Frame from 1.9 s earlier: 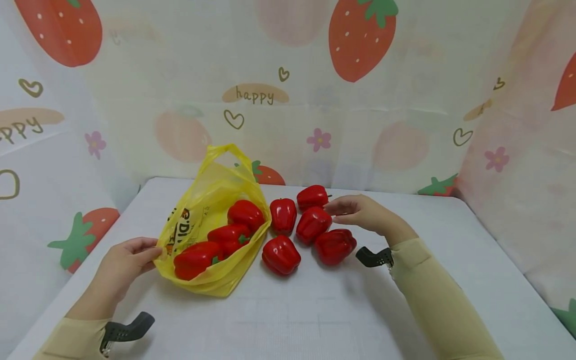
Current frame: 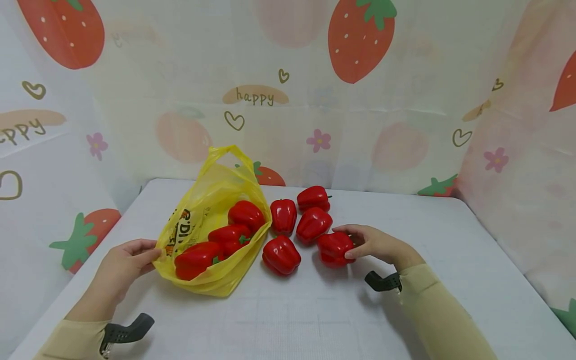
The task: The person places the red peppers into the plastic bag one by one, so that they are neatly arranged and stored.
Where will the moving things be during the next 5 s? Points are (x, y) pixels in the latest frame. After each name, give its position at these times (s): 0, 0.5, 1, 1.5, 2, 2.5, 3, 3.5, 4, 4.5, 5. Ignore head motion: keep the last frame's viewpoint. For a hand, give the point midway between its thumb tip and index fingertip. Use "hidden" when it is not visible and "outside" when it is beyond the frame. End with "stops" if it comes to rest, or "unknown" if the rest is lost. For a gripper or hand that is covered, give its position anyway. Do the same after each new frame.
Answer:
red bell pepper: (336, 249) (333, 227) (294, 209) (252, 204) (220, 214) (208, 219) (191, 225) (185, 228) (182, 235) (180, 240) (181, 243)
right hand: (332, 238) (328, 220) (294, 203) (254, 198) (224, 205) (210, 210) (193, 218) (187, 225) (192, 228) (193, 228) (198, 231)

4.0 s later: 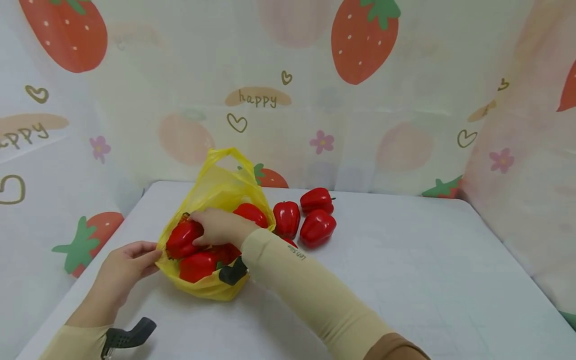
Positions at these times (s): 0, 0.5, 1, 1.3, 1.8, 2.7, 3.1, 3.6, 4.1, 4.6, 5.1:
right hand: (194, 231) (196, 231) (200, 234) (204, 228) (227, 210) (297, 199) (317, 205) (323, 212) (316, 218) (311, 220) (312, 221)

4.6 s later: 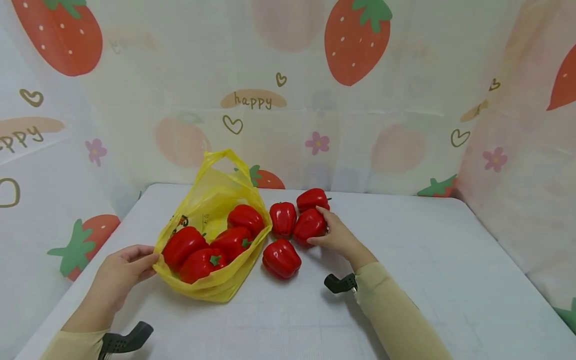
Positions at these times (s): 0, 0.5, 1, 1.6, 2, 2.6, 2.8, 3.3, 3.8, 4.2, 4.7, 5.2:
red bell pepper: (311, 227) (311, 227) (312, 227) (313, 228) (310, 225) (311, 226) (313, 226) (316, 214) (313, 197) (308, 187) (294, 180) (267, 185)
right hand: (307, 220) (308, 221) (306, 222) (307, 222) (311, 221) (309, 223) (312, 222) (315, 212) (313, 196) (308, 186) (296, 180) (270, 184)

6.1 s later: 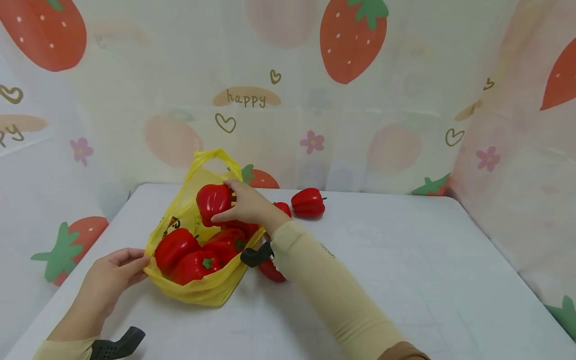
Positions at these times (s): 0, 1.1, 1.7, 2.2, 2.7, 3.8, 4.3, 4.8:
red bell pepper: (214, 204) (203, 216) (203, 222) stops
right hand: (220, 199) (209, 213) (214, 219) (217, 220) (221, 206) (273, 215) (275, 238) (276, 248)

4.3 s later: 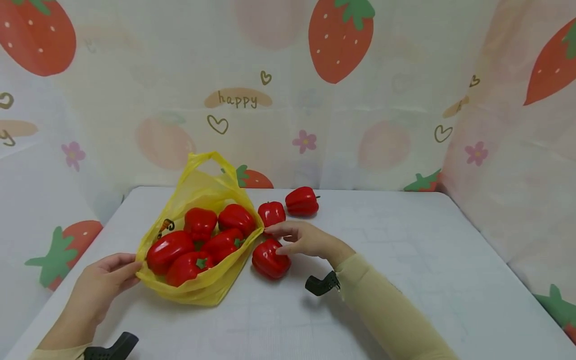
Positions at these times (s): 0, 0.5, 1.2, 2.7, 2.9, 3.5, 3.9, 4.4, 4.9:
red bell pepper: (270, 259) (270, 259) (272, 259) (279, 247) (276, 237) (243, 217) (228, 212) (217, 205) (211, 197)
right hand: (269, 237) (270, 247) (273, 250) (280, 238) (278, 230) (246, 210) (233, 205) (221, 198) (214, 190)

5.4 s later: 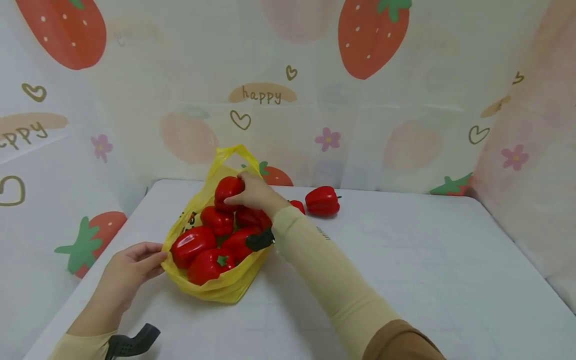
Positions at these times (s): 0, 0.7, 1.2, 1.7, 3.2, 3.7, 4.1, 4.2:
red bell pepper: (297, 207) (297, 207) (297, 207) (297, 207) (301, 221) stops
right hand: (233, 188) (237, 190) (241, 189) (261, 178) (289, 213) stops

